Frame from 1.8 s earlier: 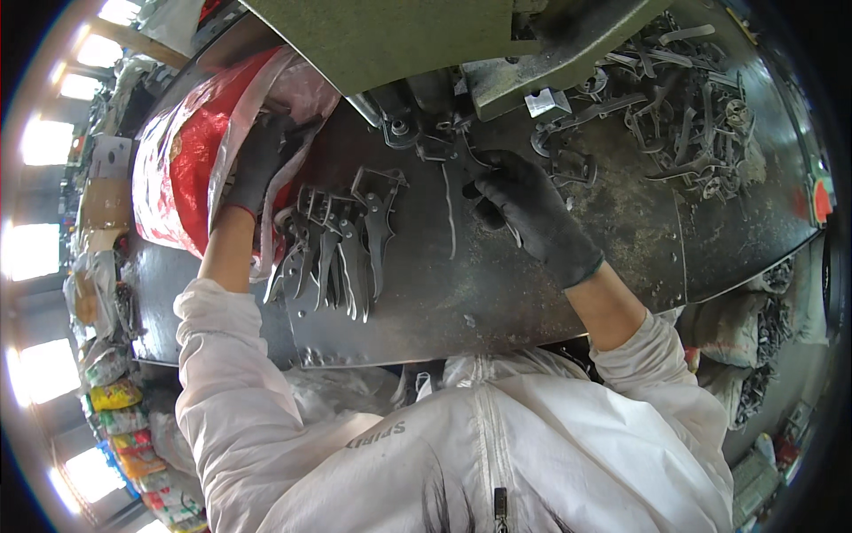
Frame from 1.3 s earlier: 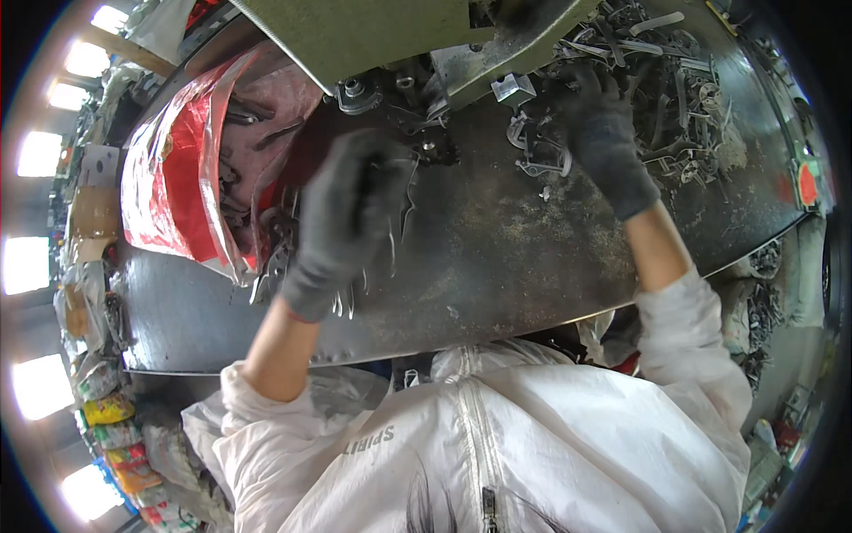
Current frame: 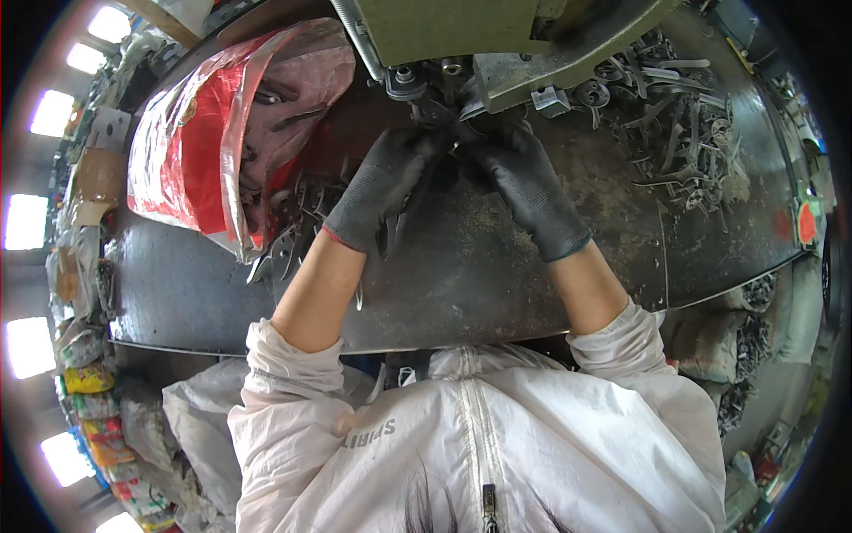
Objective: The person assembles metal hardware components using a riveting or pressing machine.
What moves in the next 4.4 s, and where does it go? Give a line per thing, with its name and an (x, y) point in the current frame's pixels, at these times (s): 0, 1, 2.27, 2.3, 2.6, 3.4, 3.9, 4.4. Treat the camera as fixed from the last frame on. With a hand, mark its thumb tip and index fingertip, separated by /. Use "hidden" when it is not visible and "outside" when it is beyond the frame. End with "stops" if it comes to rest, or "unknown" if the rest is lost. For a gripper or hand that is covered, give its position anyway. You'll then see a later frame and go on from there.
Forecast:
metal locking clamp: (434, 123) (415, 145) hidden hidden hidden hidden hidden hidden
metal locking clamp: hidden hidden (435, 123) (436, 122) (438, 124) (442, 149) (440, 145) (462, 149)
left hand: (431, 162)/(447, 137) (304, 89)/(305, 72) (437, 153)/(440, 140) (436, 148)/(440, 138) (436, 151)/(437, 143) (385, 140)/(387, 129) (251, 153)/(246, 145) (248, 157)/(243, 147)
right hand: (472, 145)/(466, 136) (483, 161)/(475, 150) (478, 150)/(472, 143) (478, 151)/(472, 142) (472, 152)/(466, 133) (478, 154)/(474, 145) (479, 157)/(473, 151) (468, 172)/(463, 158)

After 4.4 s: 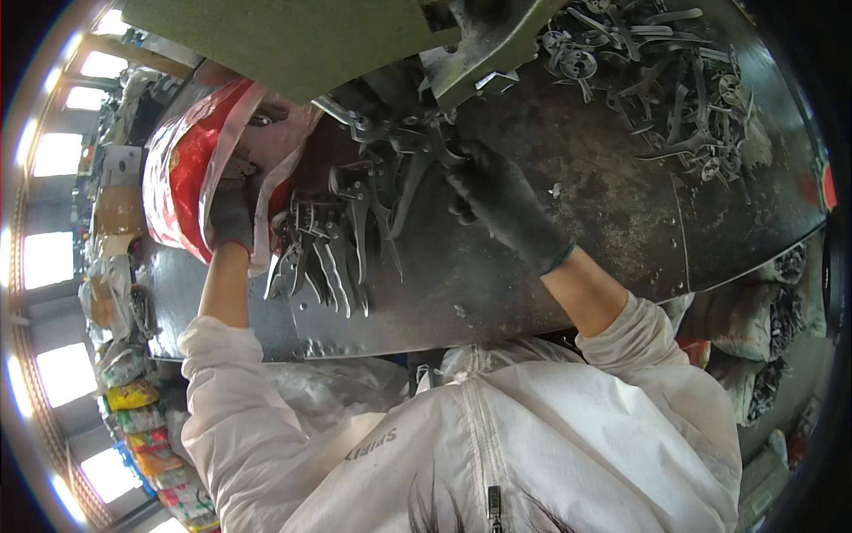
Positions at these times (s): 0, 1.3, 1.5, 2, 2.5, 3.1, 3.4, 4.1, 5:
metal locking clamp: (240, 168) (385, 139) (386, 140) (392, 159) (410, 166) (343, 242) (343, 242) hidden hidden
metal locking clamp: hidden hidden hidden hidden hidden (201, 198) (198, 216) (382, 160) (405, 157)
left hand: (229, 195)/(224, 185) (388, 166)/(394, 156) (385, 196)/(388, 171) (235, 191)/(229, 178) (231, 203)/(227, 194) (206, 208)/(198, 197) (239, 211)/(232, 206) (375, 184)/(381, 172) (252, 157)/(253, 134)
right hand: (429, 177)/(425, 161) (436, 146)/(430, 139) (426, 158)/(425, 139) (432, 148)/(430, 145) (436, 168)/(435, 163) (428, 99)/(422, 77) (449, 92)/(439, 73) (479, 114)/(476, 103) (438, 162)/(438, 145)

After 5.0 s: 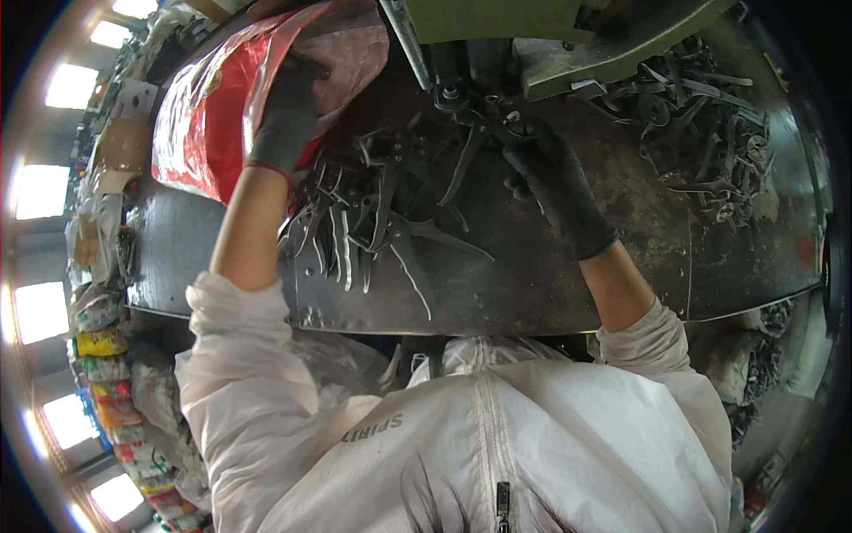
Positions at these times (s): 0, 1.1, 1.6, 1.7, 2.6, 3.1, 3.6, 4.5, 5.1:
metal locking clamp: hidden (525, 149) (446, 130) (463, 124) (467, 118) (474, 137) (473, 138) (502, 208) (502, 208)
metal locking clamp: hidden hidden hidden hidden hidden hidden hidden (283, 103) (451, 128)
left hand: (312, 98)/(319, 76) (493, 185)/(486, 157) (433, 156)/(436, 149) (440, 145)/(446, 143) (463, 149)/(466, 133) (320, 109)/(319, 98) (278, 122)/(283, 112) (288, 110)/(286, 94) (437, 166)/(448, 157)
right hand: (508, 148)/(508, 134) (525, 115)/(524, 102) (587, 114)/(570, 92) (570, 115)/(557, 92) (505, 127)/(495, 122) (510, 141)/(501, 133) (508, 149)/(501, 140) (605, 138)/(589, 103) (545, 126)/(537, 106)

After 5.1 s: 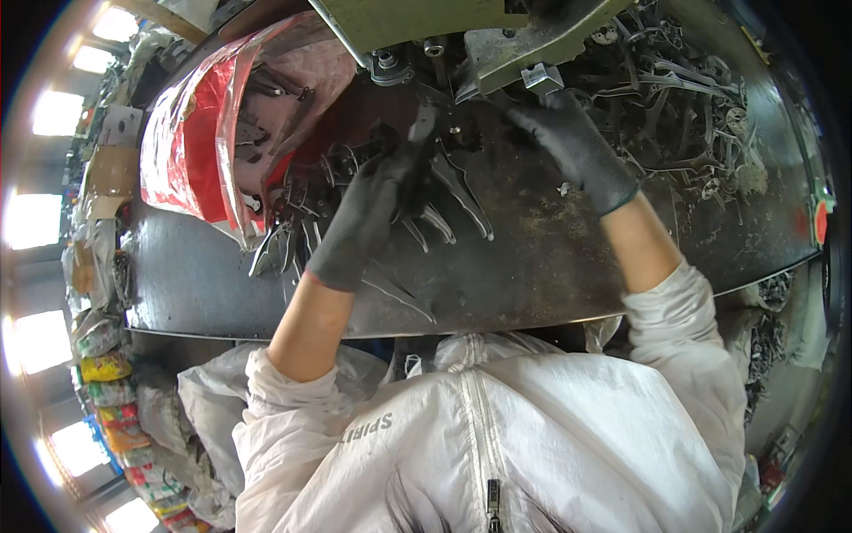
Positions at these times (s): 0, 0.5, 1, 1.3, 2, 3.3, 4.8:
metal locking clamp: (422, 127) (438, 109) (460, 132) (466, 136) (444, 142) hidden hidden
metal locking clamp: hidden hidden hidden (316, 84) (409, 149) (436, 132) (457, 141)
left hand: (410, 165)/(422, 156) (441, 142)/(460, 146) (319, 90)/(310, 90) (318, 86)/(315, 88) (396, 176)/(400, 158) (429, 153)/(439, 154) (279, 76)/(274, 68)
right hand: (517, 117)/(508, 97) (472, 126)/(467, 123) (481, 132)/(477, 129) (489, 139)/(483, 133) (471, 152)/(466, 139) (560, 107)/(560, 94) (481, 147)/(477, 140)

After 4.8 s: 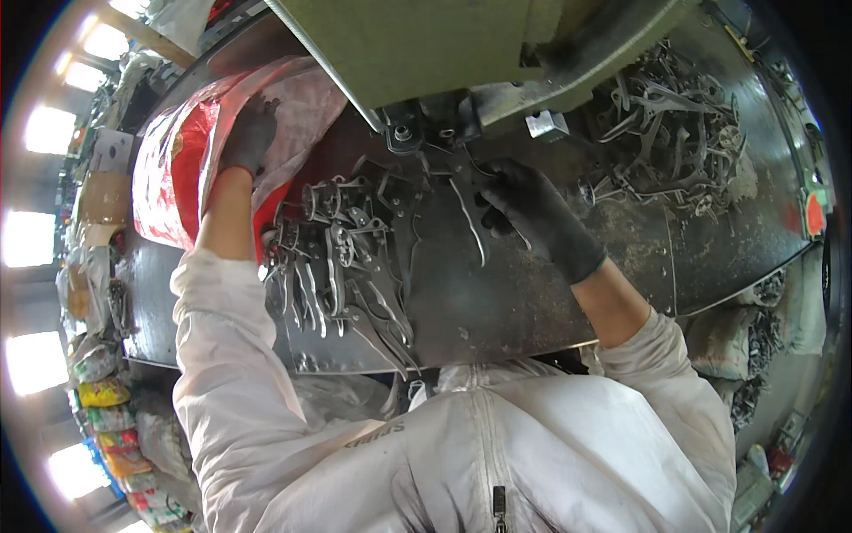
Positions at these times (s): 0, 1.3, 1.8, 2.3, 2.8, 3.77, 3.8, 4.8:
metal locking clamp: hidden (438, 153) (447, 152) (453, 176) (434, 182) (455, 284) stops
metal locking clamp: hidden hidden hidden hidden hidden (437, 174) (437, 172) (437, 149)
left hand: (279, 108)/(274, 100) (433, 174)/(436, 169) (440, 175)/(438, 170) (402, 153)/(412, 152) (303, 157)/(297, 153) (464, 219)/(454, 197) (460, 219)/(448, 196) (437, 189)/(442, 175)
right hand: (485, 186)/(480, 177) (498, 167)/(491, 150) (484, 180)/(480, 157) (485, 174)/(483, 167) (479, 192)/(471, 183) (680, 112)/(667, 91) (677, 111)/(663, 90) (480, 178)/(471, 165)

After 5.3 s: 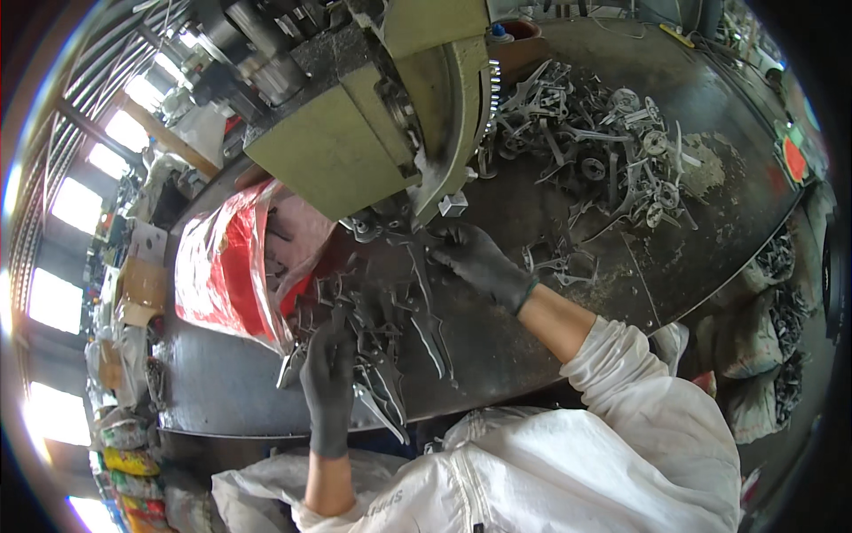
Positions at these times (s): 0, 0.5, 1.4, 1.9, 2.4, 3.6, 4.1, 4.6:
bunch of metal locking clamps: (362, 326) (362, 326) (340, 313) (341, 296) (346, 298) (321, 289) (369, 322) (239, 475)
left hand: (350, 343)/(339, 325) (393, 395)/(355, 365) (303, 352)/(294, 336) (304, 329)/(300, 321) (342, 353)/(283, 343) (302, 306)/(285, 303) (377, 376)/(358, 363) (266, 486)/(247, 474)
right hand: (431, 247)/(429, 247) (441, 261)/(435, 257) (340, 305)/(360, 255) (332, 278)/(347, 225) (339, 261)/(350, 234) (287, 290)/(277, 266) (377, 367)/(360, 330) (243, 531)/(227, 522)

